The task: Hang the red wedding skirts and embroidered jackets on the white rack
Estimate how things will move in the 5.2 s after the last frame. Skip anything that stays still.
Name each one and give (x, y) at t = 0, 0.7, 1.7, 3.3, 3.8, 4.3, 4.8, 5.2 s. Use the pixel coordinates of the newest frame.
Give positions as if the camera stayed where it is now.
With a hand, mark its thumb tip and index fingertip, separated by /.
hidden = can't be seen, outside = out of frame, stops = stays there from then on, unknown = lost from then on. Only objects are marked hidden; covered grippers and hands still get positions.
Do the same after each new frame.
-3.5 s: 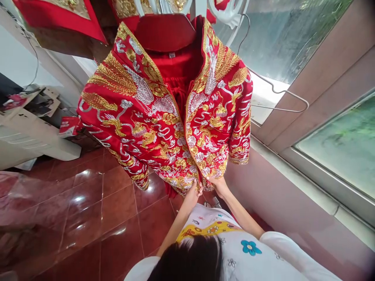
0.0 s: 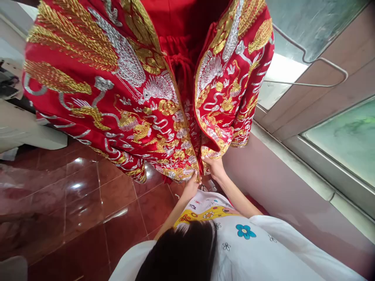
red embroidered jacket on hanger: (167, 101) (172, 98) (173, 100) (179, 110) (181, 115) (181, 119) stops
left hand: (198, 171)/(197, 172) (198, 166)/(198, 169) (197, 167)/(195, 166) (197, 167)/(195, 168) (198, 153)/(194, 156) (193, 141)/(193, 146) outside/(99, 42) (92, 5)/(77, 20)
right hand: (202, 159)/(206, 149) (202, 169)/(205, 165) (198, 164)/(200, 162) (192, 158)/(194, 163) (184, 128)/(187, 138) (180, 71)/(184, 75) outside/(243, 4) (239, 3)/outside

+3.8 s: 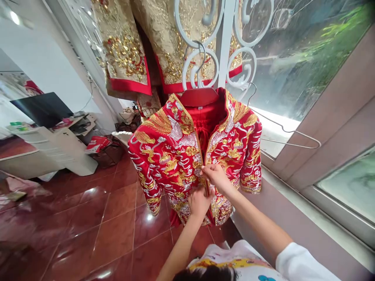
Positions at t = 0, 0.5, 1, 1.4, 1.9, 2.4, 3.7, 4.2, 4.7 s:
red embroidered jacket on hanger: (198, 156) (199, 160) (200, 160) (198, 160) (198, 159) (213, 210) (226, 202) hidden hidden
left hand: (210, 190)/(206, 194) (206, 178)/(206, 182) (171, 111)/(164, 121) (168, 113)/(158, 114) (152, 105)/(143, 116) (182, 181)/(176, 186) (246, 247)/(247, 245) outside unknown
right hand: (200, 166)/(202, 175) (202, 137)/(204, 140) (235, 99)/(235, 106) (231, 110)/(233, 104) (235, 95)/(249, 105) (249, 184)/(248, 183) unknown

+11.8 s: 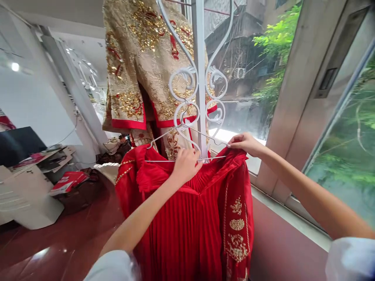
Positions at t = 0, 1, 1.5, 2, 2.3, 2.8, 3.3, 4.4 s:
red pleated skirt with gold trim: (190, 215) (199, 214) (196, 214) (192, 214) (199, 217) (199, 210) (195, 205) (200, 204)
left hand: (200, 161)/(196, 158) (178, 157)/(169, 149) unknown
right hand: (227, 148)/(229, 148) (212, 133)/(215, 129) (174, 127)/(186, 133) (174, 128)/(186, 133) (191, 129)/(196, 131) (222, 142)/(221, 143) (222, 140)/(218, 143) (217, 124)/(222, 132)

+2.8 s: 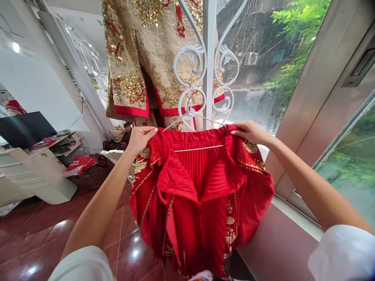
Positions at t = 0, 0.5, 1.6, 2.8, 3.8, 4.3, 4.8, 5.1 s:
red pleated skirt with gold trim: (200, 199) (197, 195) (201, 194) (192, 189) (195, 183) (194, 182) (193, 176) (191, 177)
left hand: (159, 130)/(159, 131) (176, 138)/(173, 133) (211, 155)/(214, 154) (211, 154)/(214, 151) (151, 208)/(159, 217) (141, 215)/(148, 211) (189, 214)/(195, 221) (189, 211)/(189, 211)
right hand: (229, 133)/(227, 134) (229, 131)/(224, 134) (225, 113)/(229, 122) (227, 159)/(224, 148) (226, 210)/(232, 195) (221, 207)/(222, 202) (223, 198)/(225, 205) (195, 205)/(195, 205)

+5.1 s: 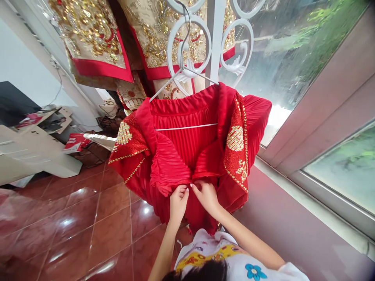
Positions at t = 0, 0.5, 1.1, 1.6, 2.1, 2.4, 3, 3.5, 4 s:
red pleated skirt with gold trim: (190, 156) (198, 161) (194, 159) (192, 160) (194, 156) (194, 153) stops
left hand: (188, 190)/(188, 188) (192, 195)/(193, 189) (191, 192)/(192, 194) (191, 188)/(195, 190) (190, 192)/(194, 195) (187, 183)/(186, 180) (199, 188)/(201, 198) (186, 182)/(189, 182) (180, 178)/(174, 173)
right hand: (195, 184)/(194, 184) (192, 187)/(192, 191) (189, 179)/(190, 186) (190, 179)/(189, 185) (187, 174)/(185, 182) (206, 175)/(206, 175) (192, 181)/(190, 183) (188, 182)/(190, 190) (189, 187)/(187, 193)

